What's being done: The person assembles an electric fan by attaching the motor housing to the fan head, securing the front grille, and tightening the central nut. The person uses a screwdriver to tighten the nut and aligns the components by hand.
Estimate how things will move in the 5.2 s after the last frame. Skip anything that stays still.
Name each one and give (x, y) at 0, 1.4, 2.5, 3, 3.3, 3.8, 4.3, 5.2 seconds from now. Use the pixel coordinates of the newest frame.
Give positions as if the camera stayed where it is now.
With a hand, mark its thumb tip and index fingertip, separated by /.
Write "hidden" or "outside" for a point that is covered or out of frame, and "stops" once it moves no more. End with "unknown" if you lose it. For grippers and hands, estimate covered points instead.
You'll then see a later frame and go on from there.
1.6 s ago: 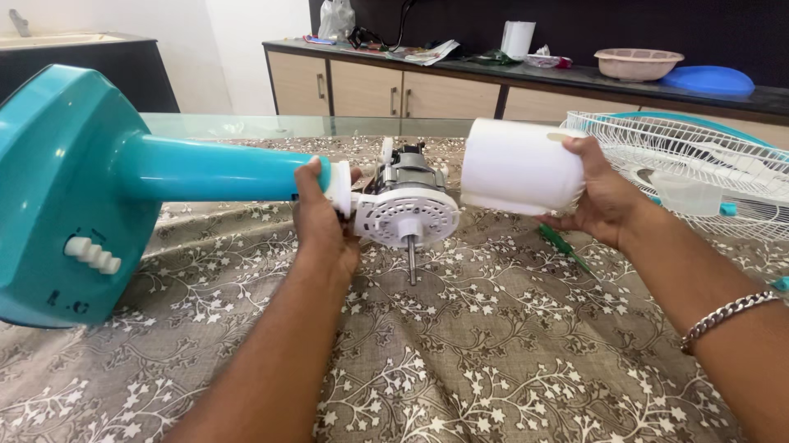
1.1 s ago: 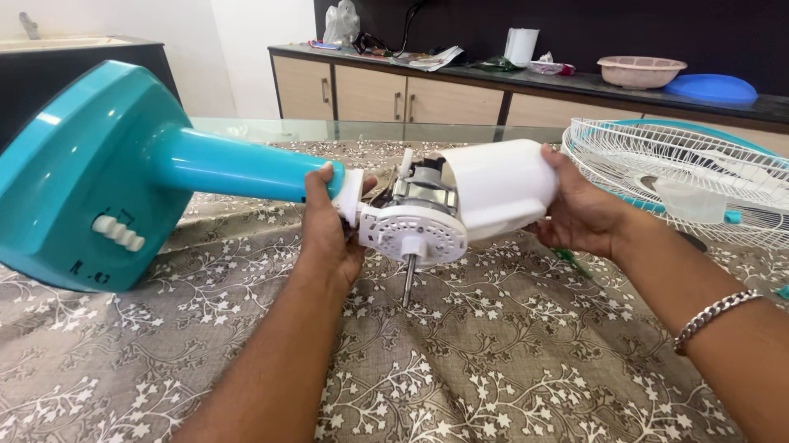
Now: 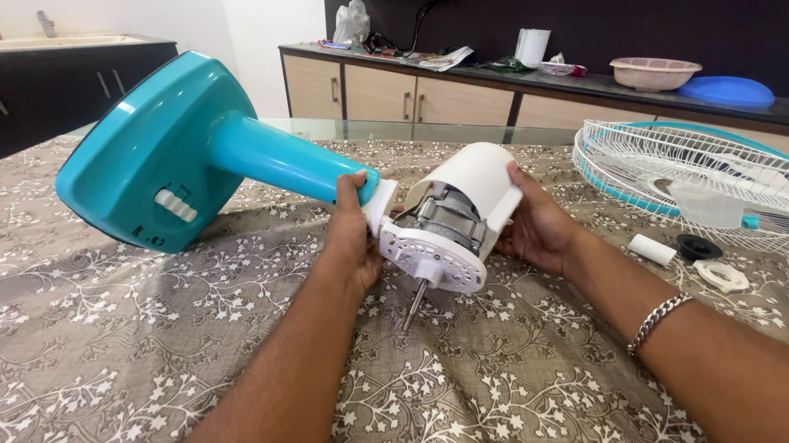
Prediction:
teal fan body with motor: (240, 150) (227, 148) (217, 176) (231, 176) (229, 174) (224, 180) (229, 177) (219, 180)
white plastic motor housing: (475, 191) (475, 201) (506, 177) (506, 177) (506, 177) (506, 177) (506, 177) (505, 185)
left hand: (358, 173)/(386, 188) (361, 165)/(380, 179) (346, 169)/(361, 194) (320, 188)/(304, 220) (318, 169)/(312, 200) (296, 176)/(299, 206) (292, 173)/(289, 209) (485, 183)/(475, 142)
right hand: (511, 162)/(480, 181) (510, 179)/(489, 195) (565, 144)/(576, 154) (527, 133)/(520, 115) (556, 74)/(550, 45) (548, 51)/(556, 11) (531, 55)/(547, 6) (496, 183)/(495, 166)

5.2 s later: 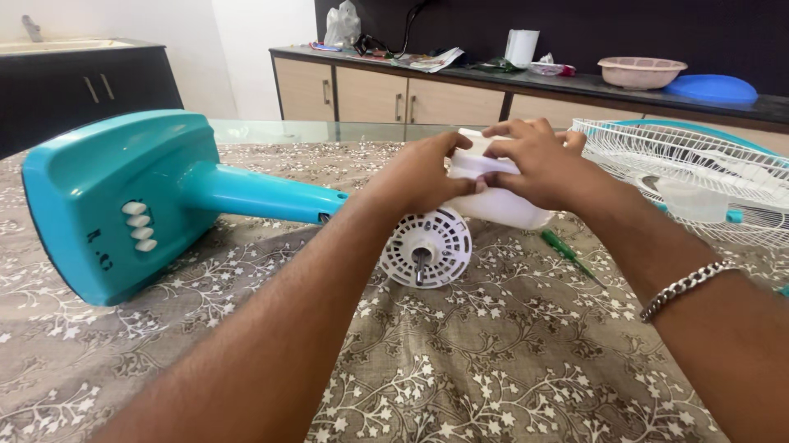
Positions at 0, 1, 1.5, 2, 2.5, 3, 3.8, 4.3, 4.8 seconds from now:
teal fan body with motor: (216, 188) (216, 188) (217, 187) (206, 168) (208, 158) (210, 157) (217, 156) (215, 153) (220, 157)
white plastic motor housing: (496, 187) (509, 172) (519, 209) (524, 214) (491, 212) (497, 215) (460, 211) (449, 218) (452, 217)
left hand: (476, 186)/(466, 146) (337, 149)/(284, 157) (301, 163)/(311, 189) (279, 156)/(303, 163) (276, 147)/(298, 148) (281, 148)/(307, 151) (288, 154)/(310, 155) (288, 148)/(311, 152) (290, 142)/(315, 153)
right hand: (487, 185)/(487, 169) (568, 147)/(544, 160) (561, 166)/(542, 179) (573, 174)/(546, 183) (540, 174)/(499, 184) (553, 181)/(504, 182) (499, 175)/(477, 187) (484, 181)/(456, 204) (489, 186)/(456, 203)

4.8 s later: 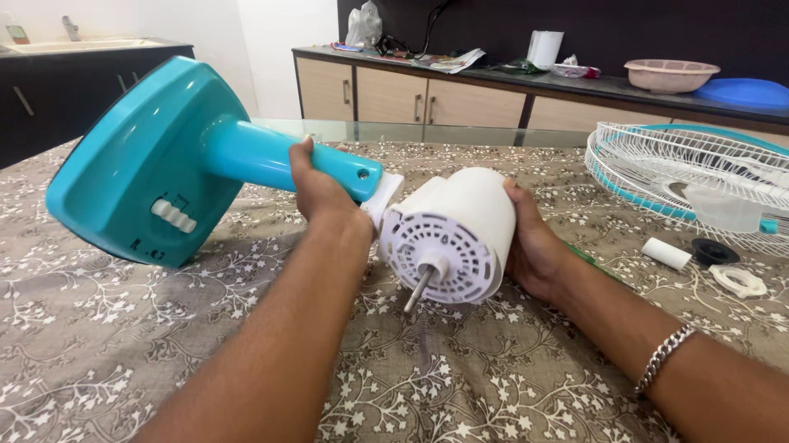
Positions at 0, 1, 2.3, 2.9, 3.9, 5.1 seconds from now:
teal fan body with motor: (234, 150) (214, 193) (216, 163) (225, 202) (220, 211) (230, 203)
left hand: (304, 135)/(328, 146) (323, 159)/(330, 177) (342, 136)/(327, 142) (299, 162)/(319, 216) (437, 213)/(418, 157) (462, 198)/(440, 150)
right hand: (505, 180)/(469, 198) (460, 238)/(491, 150) (461, 219)/(489, 170) (457, 217)/(487, 159) (472, 238)/(505, 156) (463, 238)/(499, 165)

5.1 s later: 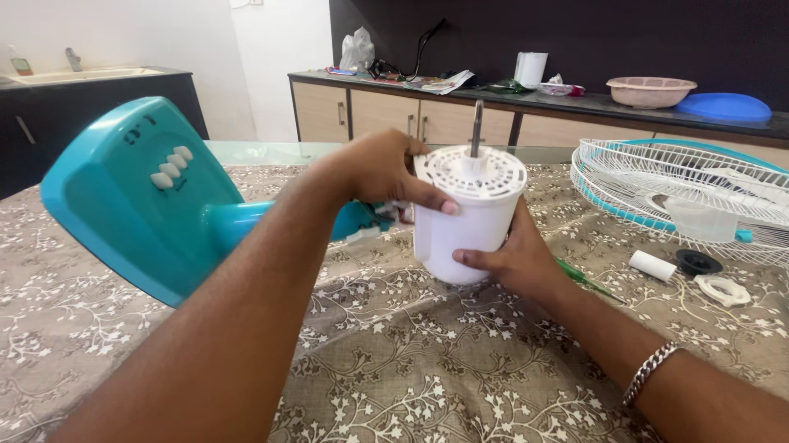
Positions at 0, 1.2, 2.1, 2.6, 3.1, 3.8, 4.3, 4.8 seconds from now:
teal fan body with motor: (228, 226) (210, 234) (216, 238) (207, 240) (180, 231) (203, 247) (212, 247) (213, 245)
white plastic motor housing: (466, 230) (445, 236) (442, 246) (444, 240) (448, 201) (434, 237) stops
left hand: (450, 218)/(430, 172) (405, 212)/(412, 180) (401, 217)/(410, 179) (418, 213)/(402, 177) (413, 176)/(394, 134) (462, 213)/(424, 152) (475, 211)/(428, 163) (491, 200)/(426, 156)
right hand: (453, 257)/(487, 185) (443, 244)/(501, 163) (430, 223)/(435, 190) (431, 268)/(469, 201) (433, 227)/(475, 157) (429, 265)/(461, 204) (428, 253)/(468, 204) (421, 256)/(465, 191)

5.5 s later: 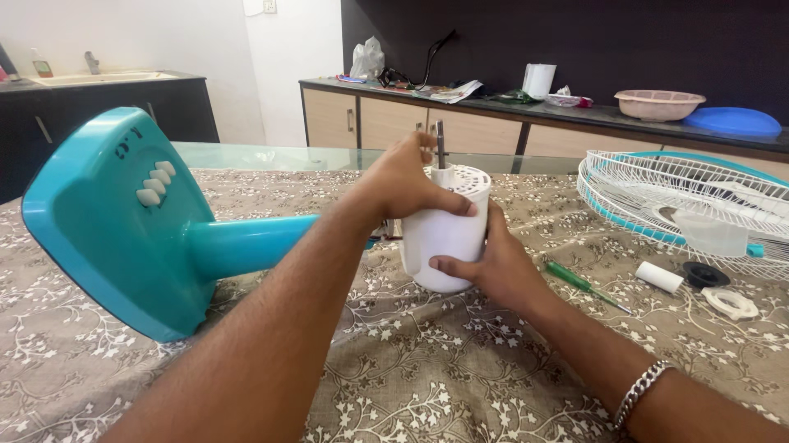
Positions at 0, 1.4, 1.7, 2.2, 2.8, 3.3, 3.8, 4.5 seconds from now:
teal fan body with motor: (216, 249) (219, 252) (220, 250) (233, 212) (232, 221) (233, 225) stops
white plastic motor housing: (441, 241) (444, 252) (442, 256) (443, 260) (446, 263) (447, 257) (451, 252) (452, 251)
white wire fan grille: (693, 194) (693, 194) (693, 194) (693, 194) (693, 194) (693, 194) (693, 194) (689, 106)
left hand: (472, 212)/(430, 142) (366, 221)/(354, 242) (374, 221)/(366, 228) (363, 207)/(371, 220) (441, 283)/(432, 165) (450, 267)/(424, 166) (444, 266)/(428, 166) (440, 256)/(425, 161)
right hand: (431, 265)/(471, 207) (438, 264)/(485, 190) (443, 255)/(483, 191) (439, 274)/(492, 174) (447, 262)/(492, 177) (462, 254)/(494, 171) (701, 215)/(754, 165) (731, 195)/(735, 178)

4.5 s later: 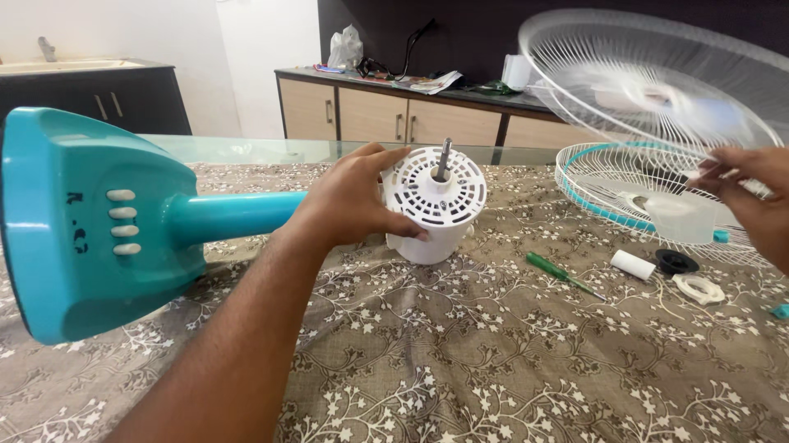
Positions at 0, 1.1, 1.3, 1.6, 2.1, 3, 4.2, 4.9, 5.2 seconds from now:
teal fan body with motor: (203, 219) (198, 216) (196, 219) (200, 220) (245, 213) (143, 221) (136, 220) (157, 218) (146, 222)
white plastic motor housing: (432, 239) (422, 234) (421, 237) (423, 240) (409, 243) stops
white wire fan grille: (660, 96) (438, 190) (435, 193) (434, 200) (432, 205) (433, 210) (426, 191) stops
left hand: (420, 246)/(405, 150) (384, 170)/(391, 170) (398, 210)/(380, 179) (399, 202)/(387, 180) (206, 82)/(246, 82) (257, 132)/(263, 132) (265, 123)/(268, 115) (248, 182)/(236, 148) (264, 163)/(205, 111)
right hand: (697, 185)/(701, 169) (606, 362)/(578, 318) (569, 251)/(549, 186) (441, 158)/(442, 114) (444, 152)/(434, 148) (438, 169)/(430, 162) (429, 153)/(422, 146) (426, 154)/(419, 148) (423, 152)/(415, 146)

